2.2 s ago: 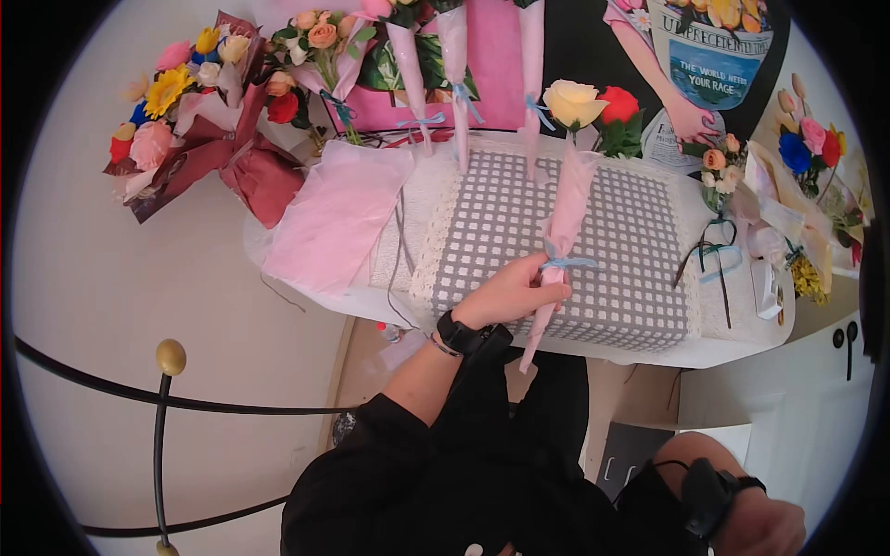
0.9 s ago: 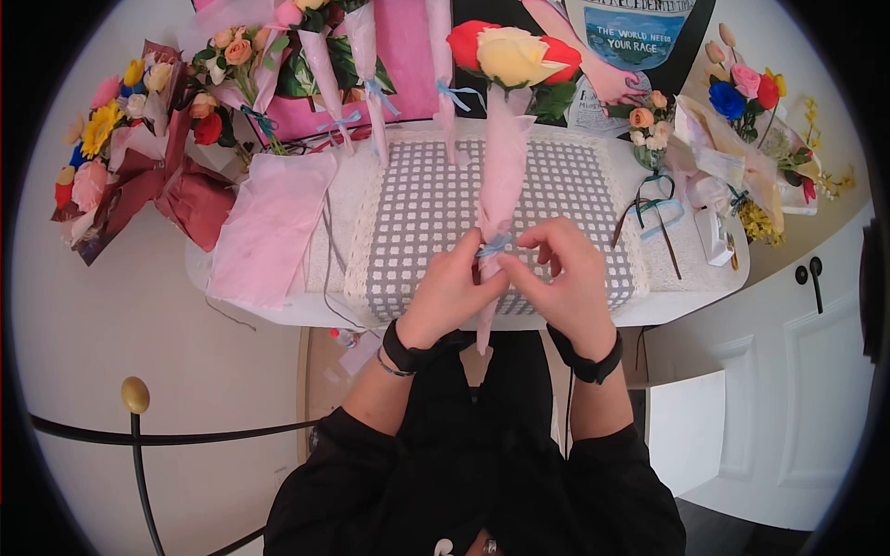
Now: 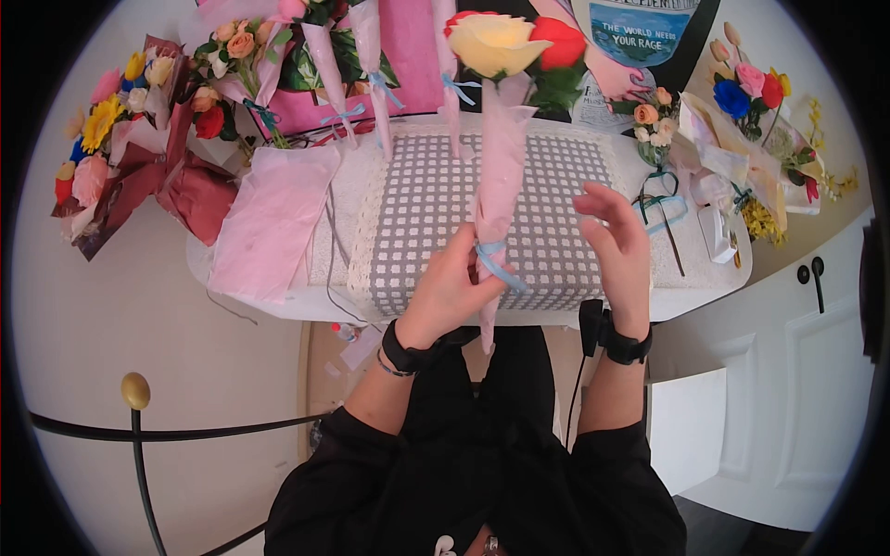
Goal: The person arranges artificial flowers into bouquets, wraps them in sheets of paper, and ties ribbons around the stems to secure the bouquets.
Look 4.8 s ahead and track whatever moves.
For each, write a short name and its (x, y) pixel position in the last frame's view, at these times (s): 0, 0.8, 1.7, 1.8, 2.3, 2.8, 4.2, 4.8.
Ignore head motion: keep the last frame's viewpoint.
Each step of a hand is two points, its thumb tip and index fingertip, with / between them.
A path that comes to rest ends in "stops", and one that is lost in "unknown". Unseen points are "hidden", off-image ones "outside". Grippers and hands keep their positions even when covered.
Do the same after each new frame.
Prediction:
bunch of red and cream roses: (512, 63) (641, 113) (611, 144) (610, 147) (595, 134) (584, 123) (671, 158) (746, 192)
pink wrapping paper sheet: (494, 208) (590, 246) (558, 243) (560, 247) (545, 232) (542, 246) (488, 217) (515, 307)
light blue ribbon: (491, 257) (484, 266) (284, 207) stops
left hand: (509, 273)/(492, 242) (483, 245)/(483, 268) (219, 160)/(231, 167) (238, 169)/(222, 167) (540, 278)/(524, 221) (517, 252)/(525, 243) (398, 218)/(406, 209) (447, 355)/(468, 311)
right hand: (582, 220)/(593, 192) (595, 230)/(581, 200) (564, 208)/(557, 204) (564, 207)/(557, 203) (536, 208)/(534, 202) (557, 222)/(527, 200) (638, 175)/(632, 166) (679, 182)/(690, 186)

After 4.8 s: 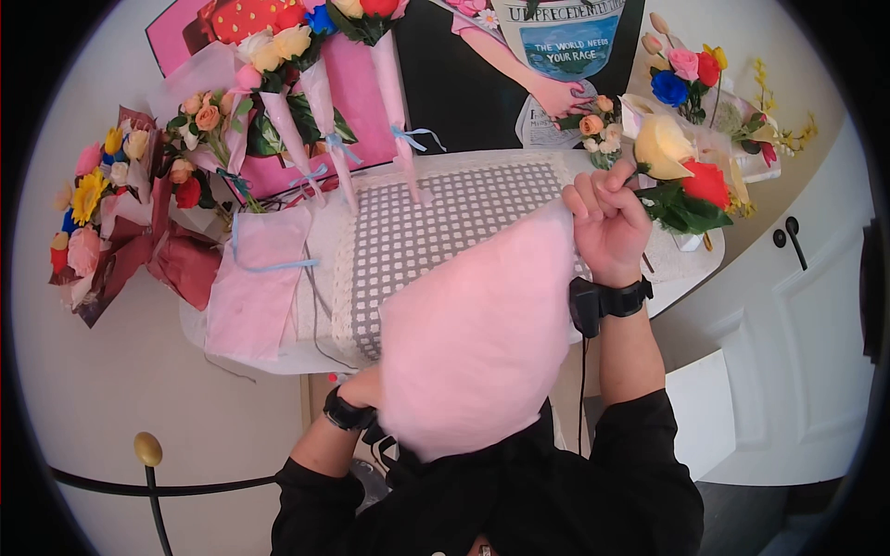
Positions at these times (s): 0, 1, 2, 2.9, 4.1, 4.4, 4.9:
bunch of red and cream roses: (677, 181) (540, 146) (535, 159) (527, 172) (518, 167) stops
pink wrapping paper sheet: (477, 334) (464, 329) (462, 323) (466, 320) (463, 325) stops
left hand: (428, 386)/(443, 344) (458, 315)/(454, 278) (458, 313)/(452, 278) stops
right hand: (609, 189)/(621, 191) (533, 171)/(536, 172) (547, 174)/(555, 176) (543, 192)/(562, 191) (528, 253)/(539, 251) (513, 366)/(511, 348) (502, 355)/(509, 337)

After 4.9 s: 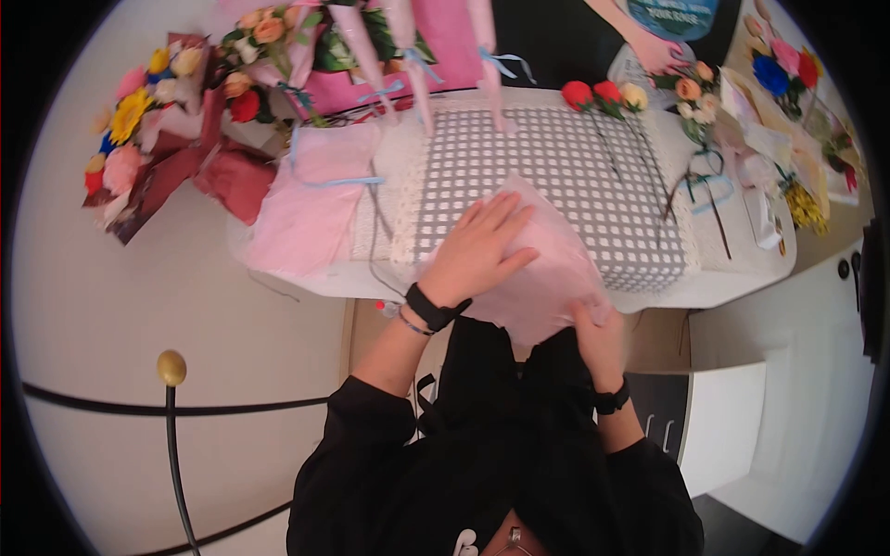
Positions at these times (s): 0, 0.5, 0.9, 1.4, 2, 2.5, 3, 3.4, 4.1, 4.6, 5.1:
pink wrapping paper sheet: (535, 271) (530, 270) (540, 277) (647, 280) (516, 230) (414, 216) (288, 190) (291, 211) (293, 217) (294, 213) (308, 206)
light blue ribbon: (327, 182) (342, 182) (387, 148) (468, 186) (503, 182) (532, 179) stops
left hand: (531, 252)/(529, 209) (327, 190)/(338, 173) (372, 150)/(370, 145) (583, 160)/(585, 151) (434, 270)/(463, 257) (354, 252)/(361, 235) (260, 232)/(262, 217) (276, 231)/(280, 202) (308, 209)/(338, 186) (320, 190)/(350, 173) (452, 212)/(449, 182)
right hand: (569, 309)/(578, 292) (607, 308)/(599, 277) (619, 314)/(610, 283) (701, 343)/(702, 302) (608, 280)/(595, 239) (558, 299)/(542, 276) (570, 311)/(554, 298) (553, 321)/(538, 307) (559, 319)/(543, 307) (555, 320)/(539, 309) (568, 310)/(553, 298)

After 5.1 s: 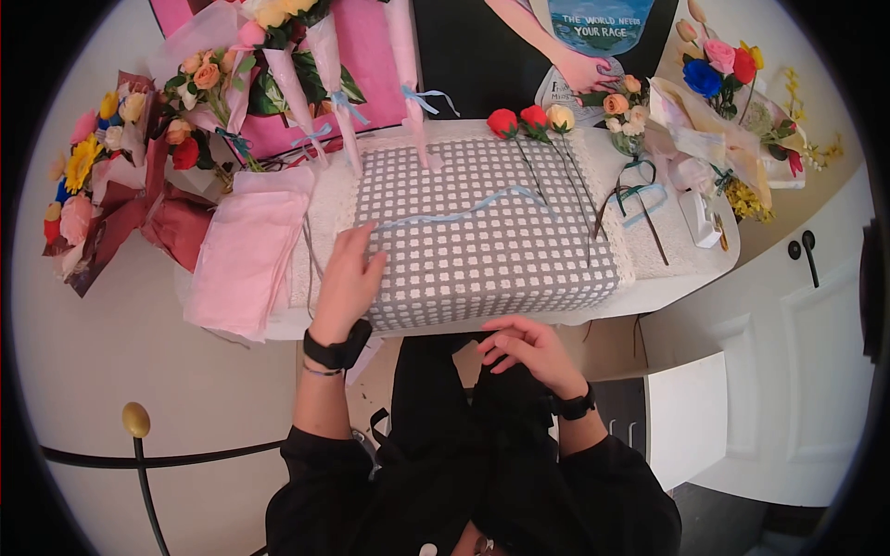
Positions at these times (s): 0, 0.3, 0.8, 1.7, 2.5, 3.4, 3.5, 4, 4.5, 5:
light blue ribbon: (459, 215) (457, 215) (490, 239) (468, 249) (468, 236) stops
left hand: (379, 256)/(375, 226) (434, 231)/(434, 201) (456, 264)/(460, 258) (368, 245)/(365, 243) (422, 259)/(418, 253) stops
right hand: (499, 340)/(483, 329) (509, 326)/(494, 313) (507, 299)/(504, 270) (570, 265)/(573, 265) (542, 279)/(540, 271) (618, 432)/(629, 434) (622, 434)/(632, 438) (609, 438)/(614, 439) (611, 432)/(618, 437) (583, 328)/(579, 326)

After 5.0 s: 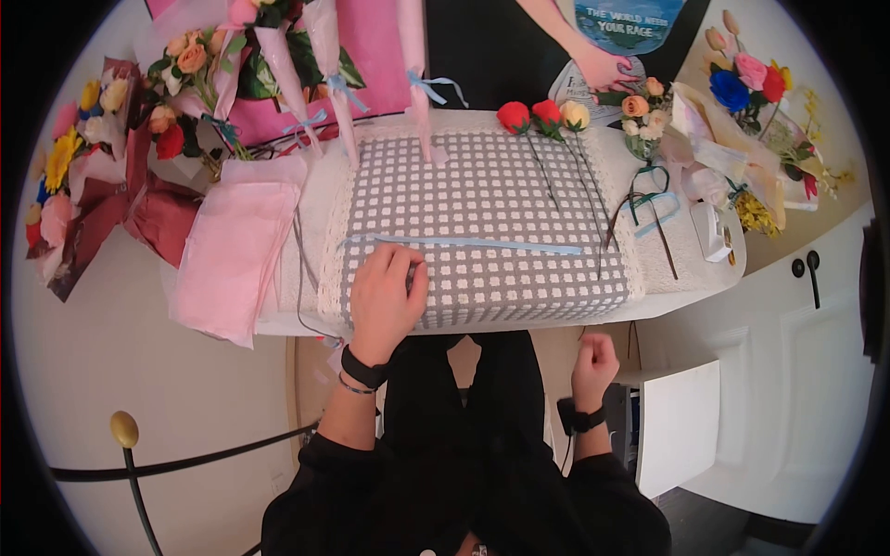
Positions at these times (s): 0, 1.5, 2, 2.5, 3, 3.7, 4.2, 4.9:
pink-wrapped bouquet of red, pink and cream roses: (413, 44) (413, 44) (452, 38) (531, 189) (577, 203) (601, 224) stops
light blue ribbon: (426, 83) (426, 83) (466, 116) (504, 312) (515, 277) (538, 296) (534, 317) (495, 357)
left hand: (420, 268)/(418, 265) (414, 54)/(368, 38) (472, 73)/(457, 72) (538, 275)/(543, 251) (514, 334)/(495, 325) (513, 376)/(499, 374) (457, 310)/(456, 293) (495, 351)/(489, 343)
right hand: (588, 341)/(584, 339) (541, 270)/(532, 270) (540, 268)/(534, 267) (531, 204)/(509, 178) (556, 201)/(547, 202) (593, 208)/(584, 211) (577, 226)/(576, 220) (573, 225)/(574, 225)

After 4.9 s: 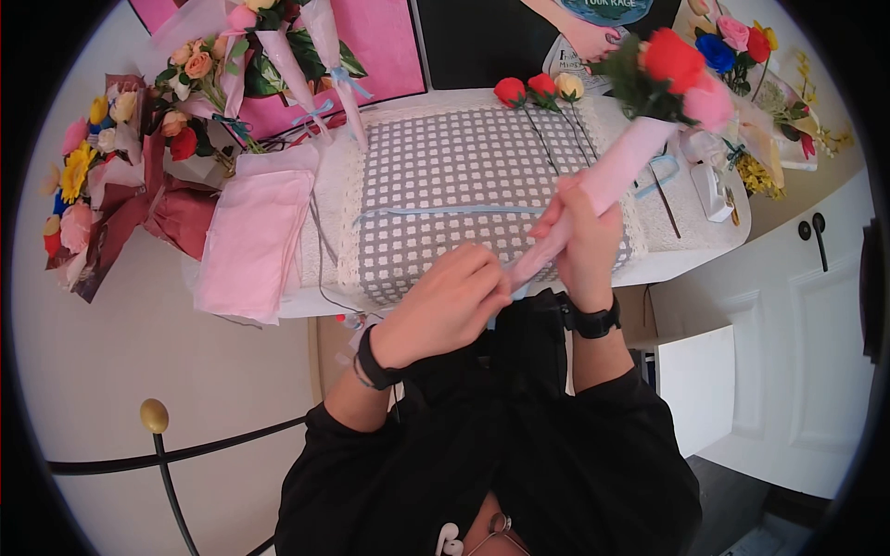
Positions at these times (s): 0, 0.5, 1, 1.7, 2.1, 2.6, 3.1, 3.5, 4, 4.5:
pink-wrapped bouquet of red, pink and cream roses: (598, 188) (686, 237) (701, 258) (505, 224) (512, 223) (515, 217) (514, 232) (515, 233) (534, 223) (561, 222)
light blue ribbon: (501, 303) (520, 216) (521, 187) (447, 219) stops
left hand: (502, 301)/(496, 293) (517, 205)/(519, 197) (500, 173)/(512, 164) (493, 284)/(503, 255) (488, 278)/(468, 234) (470, 267)/(483, 259) (485, 277)/(487, 240) (488, 256)/(482, 227) (484, 308)/(481, 268) (489, 308)/(485, 279)
right hand: (564, 181)/(566, 182) (676, 209)/(676, 212) (681, 237)/(683, 239) (481, 255)/(464, 225) (475, 242)/(482, 216) (507, 213)/(489, 220) (496, 218)/(494, 230) (497, 221)/(488, 236) (528, 197)/(514, 204) (567, 190)/(565, 185)

